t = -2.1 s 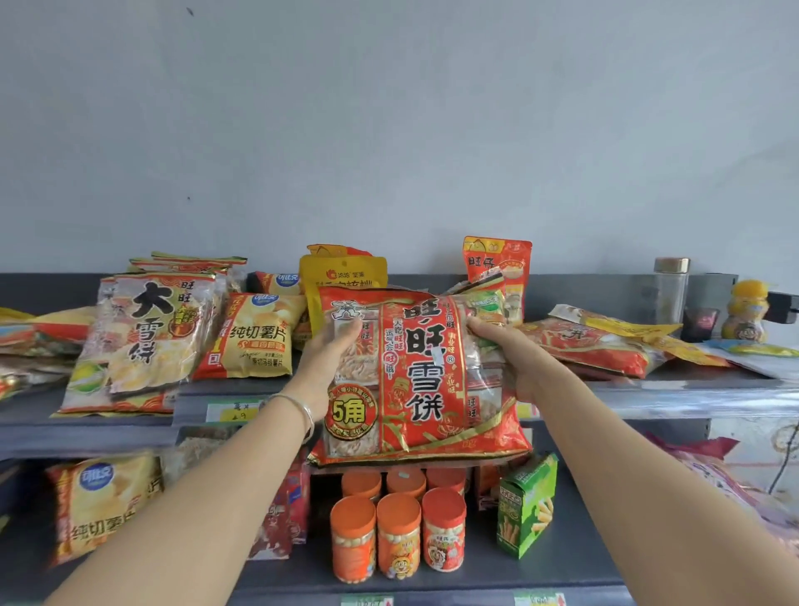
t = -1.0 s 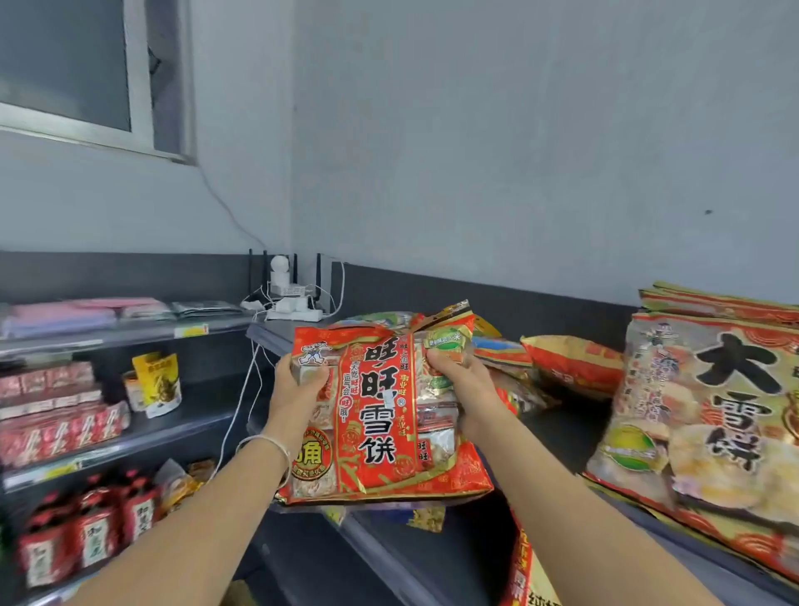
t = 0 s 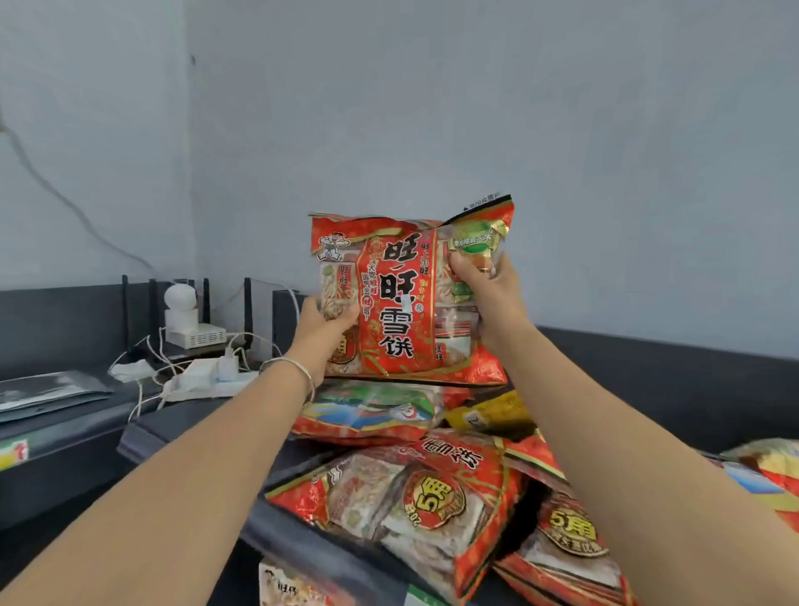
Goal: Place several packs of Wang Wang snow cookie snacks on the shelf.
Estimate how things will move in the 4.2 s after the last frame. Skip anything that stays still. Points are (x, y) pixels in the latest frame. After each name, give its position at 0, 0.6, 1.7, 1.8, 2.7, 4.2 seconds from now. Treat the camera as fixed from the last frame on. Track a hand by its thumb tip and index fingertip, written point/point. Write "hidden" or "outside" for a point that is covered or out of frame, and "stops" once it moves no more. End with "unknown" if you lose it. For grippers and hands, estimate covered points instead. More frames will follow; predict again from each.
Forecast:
red Wang Wang snow cookie pack: (409, 297) (456, 326) (462, 363) (460, 369) (443, 363) (443, 363)
red Wang Wang snow cookie pack: (749, 487) (749, 487) (749, 487) (749, 487) (749, 487) (619, 463)
yellow walnut pouch: (493, 411) (493, 411) (493, 411) (493, 411) (517, 397) outside
left hand: (359, 302)/(337, 298) (427, 322)/(410, 318) (410, 371)/(403, 377) (403, 376)/(400, 382) (502, 399)/(502, 353) (765, 558)/outside
right hand: (447, 257)/(460, 254) (482, 309)/(498, 317) (512, 387)/(528, 399) (516, 399)/(525, 405) (559, 363)/(535, 359) outside

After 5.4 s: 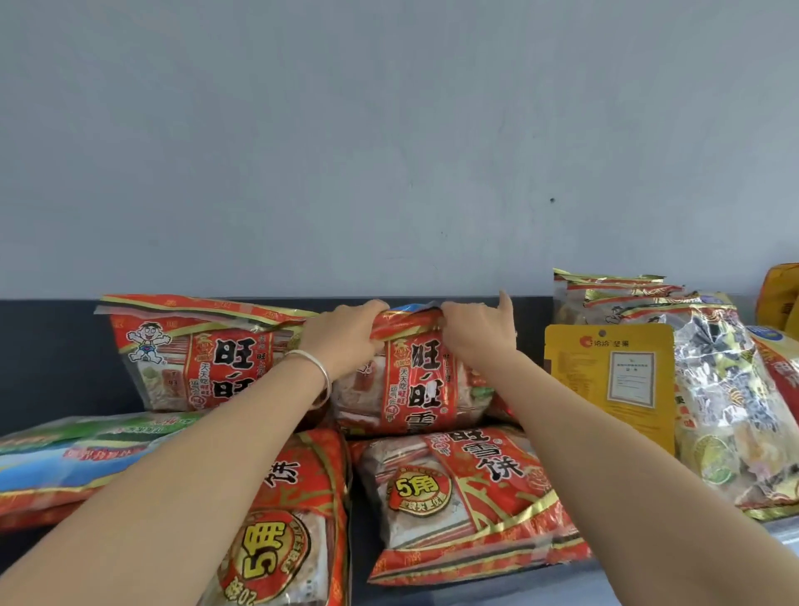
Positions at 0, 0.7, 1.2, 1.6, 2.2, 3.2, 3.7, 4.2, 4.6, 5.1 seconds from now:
red Wang Wang snow cookie pack: (409, 375) (405, 376) (406, 366) (400, 306) stops
red Wang Wang snow cookie pack: (468, 500) (468, 500) (468, 500) (468, 500) (450, 481) (384, 390) (429, 390) (429, 399) (431, 397) (444, 393)
left hand: (382, 333)/(388, 302) (401, 368)/(401, 324) (407, 387)/(414, 360) (442, 431)/(437, 416) (449, 452)/(418, 420) (364, 347)/(329, 284) (419, 379)/(382, 307) (415, 438)/(391, 340) (401, 428)/(386, 389) (190, 470)/(197, 437)
right hand: (448, 312)/(447, 323) (413, 340)/(413, 326) (438, 368)/(426, 347) (455, 396)/(451, 401) (487, 432)/(520, 435) (446, 390)/(458, 344) (481, 373)/(493, 336) (489, 388)/(480, 343) (436, 398)/(429, 363) (216, 451)/(210, 408)

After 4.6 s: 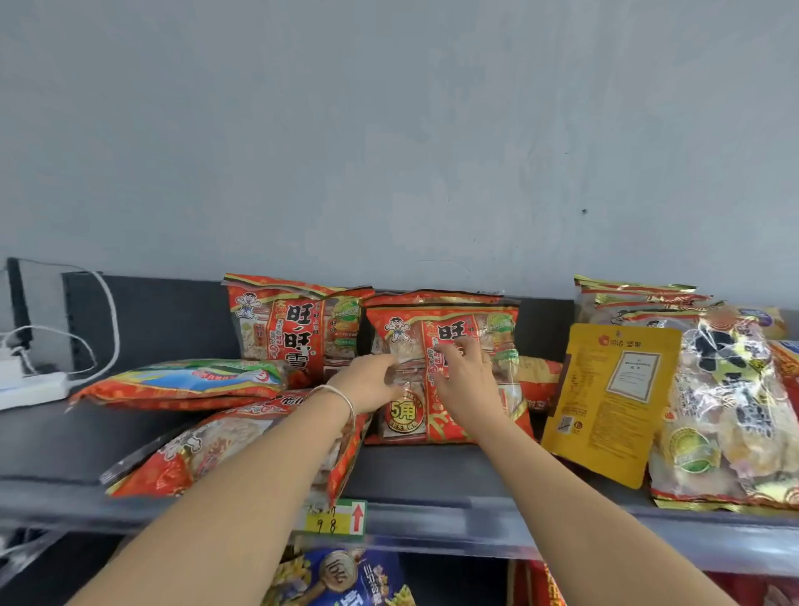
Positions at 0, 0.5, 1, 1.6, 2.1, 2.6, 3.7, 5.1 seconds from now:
red Wang Wang snow cookie pack: (185, 384) (185, 384) (191, 384) (268, 348) (293, 346) (297, 345) (297, 344) (303, 296)
red Wang Wang snow cookie pack: (231, 450) (231, 450) (231, 450) (231, 450) (231, 450) (231, 450) (231, 450) (263, 411)
left hand: (407, 385)/(402, 358) (263, 383)/(269, 368) (174, 363)/(188, 350) (212, 314)/(178, 277) (241, 305)/(221, 298) (239, 328)/(252, 324) (239, 340)/(224, 328) (202, 350)/(206, 327)
right hand: (439, 368)/(438, 341) (279, 377)/(278, 352) (212, 395)/(217, 380) (294, 299)/(317, 278) (311, 340)/(336, 338) (326, 323)/(355, 328) (331, 352)/(349, 356) (306, 379)/(320, 388)

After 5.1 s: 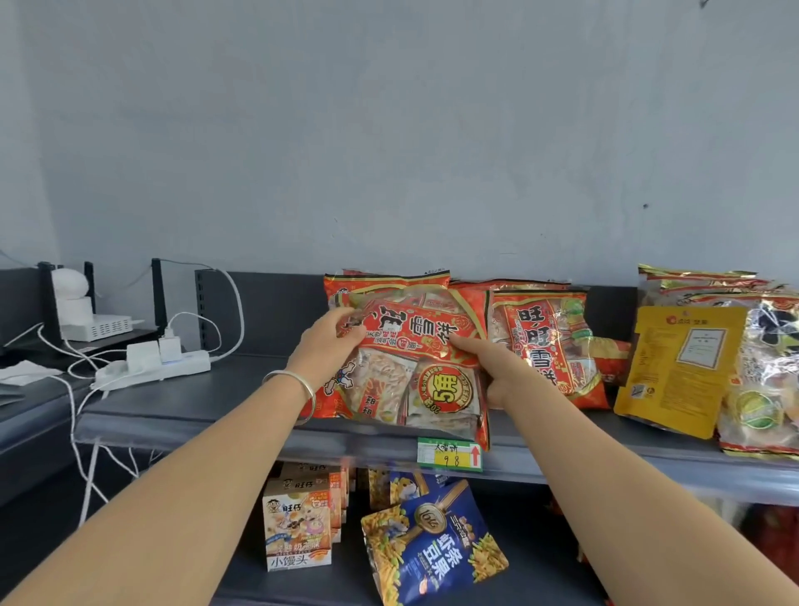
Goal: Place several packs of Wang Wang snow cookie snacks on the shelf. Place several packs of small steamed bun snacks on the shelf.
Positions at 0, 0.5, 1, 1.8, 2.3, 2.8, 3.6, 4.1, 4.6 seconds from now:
red Wang Wang snow cookie pack: (402, 371) (386, 311) (377, 356) (372, 352) (402, 352) stops
yellow walnut pouch: (680, 369) (680, 369) (680, 369) (680, 369) (680, 369) (662, 366) (556, 327) (557, 340) (554, 327)
yellow and red potato chip bag: (609, 359) (609, 359) (609, 359) (609, 359) (609, 359) (609, 359) (609, 359) (627, 360) (623, 327)
left hand: (365, 322)/(358, 306) (367, 297)/(345, 310) (346, 335)/(334, 315) (412, 327)/(415, 311) (592, 362)/(598, 348) (711, 379)/(680, 331) (558, 313)/(571, 318) (555, 324)/(569, 324) (553, 317)/(561, 310)
right hand: (439, 345)/(444, 354) (412, 320)/(413, 324) (389, 342)/(436, 314) (438, 332)/(453, 321) (611, 350)/(612, 335) (704, 327)/(711, 322) (626, 366)/(616, 331) (600, 371)/(588, 324) (604, 328)/(627, 295)

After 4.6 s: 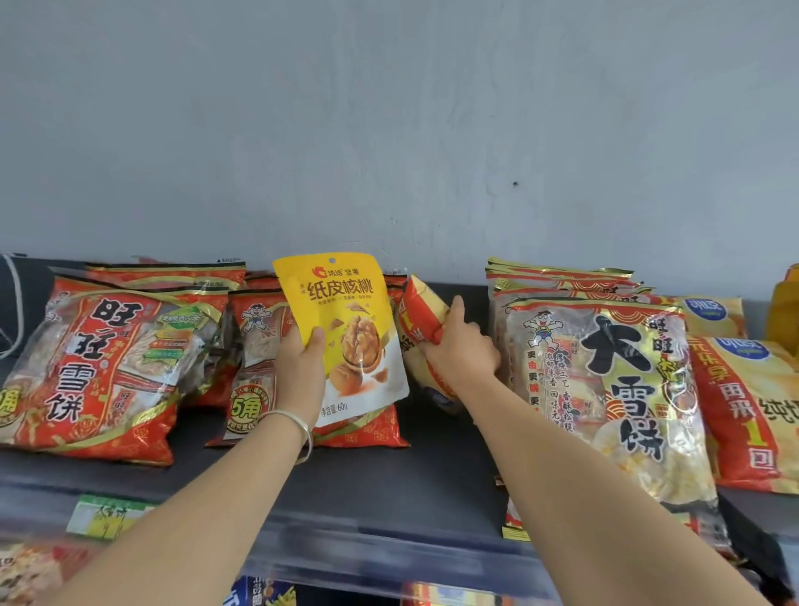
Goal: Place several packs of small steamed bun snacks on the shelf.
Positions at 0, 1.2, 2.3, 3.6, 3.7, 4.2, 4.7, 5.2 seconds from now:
yellow walnut pouch: (343, 337) (401, 366) outside outside stops
yellow and red potato chip bag: (431, 340) hidden hidden (517, 441) (517, 441) (457, 408) (456, 361) (564, 378)
left hand: (320, 326)/(331, 317) (368, 347)/(375, 337) outside (618, 437)/(617, 426) (519, 440)/(516, 431) (414, 451)/(405, 398) (420, 397)/(386, 364) (512, 362)/(452, 352)
right hand: (422, 339)/(459, 297) (456, 370)/(452, 377) outside (685, 429)/(659, 404) (600, 431)/(581, 411) (435, 383)/(483, 419) (460, 357)/(479, 363) (627, 364)/(650, 366)

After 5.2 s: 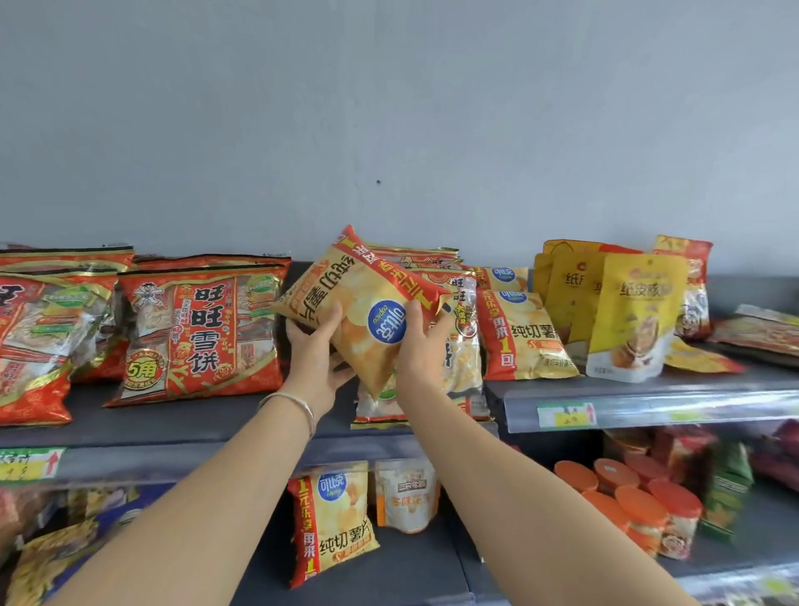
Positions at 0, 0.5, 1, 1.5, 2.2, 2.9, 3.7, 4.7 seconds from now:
yellow and red potato chip bag: (365, 307) (523, 313) (562, 327) (545, 299) (545, 327) (538, 328) (536, 327) (532, 331)
left hand: (342, 304)/(312, 306) (518, 315)/(459, 280) (552, 333)/(513, 294) (540, 306)/(489, 258) (530, 316)/(524, 259) (539, 356)/(507, 303) (530, 342)/(496, 313) (718, 364)/(727, 341)
right hand: (414, 301)/(439, 306) (544, 320)/(558, 303) (562, 342)/(579, 323) (549, 295)/(581, 247) (532, 326)/(557, 308) (531, 356)/(558, 309) (563, 332)/(578, 314) (745, 355)/(725, 339)

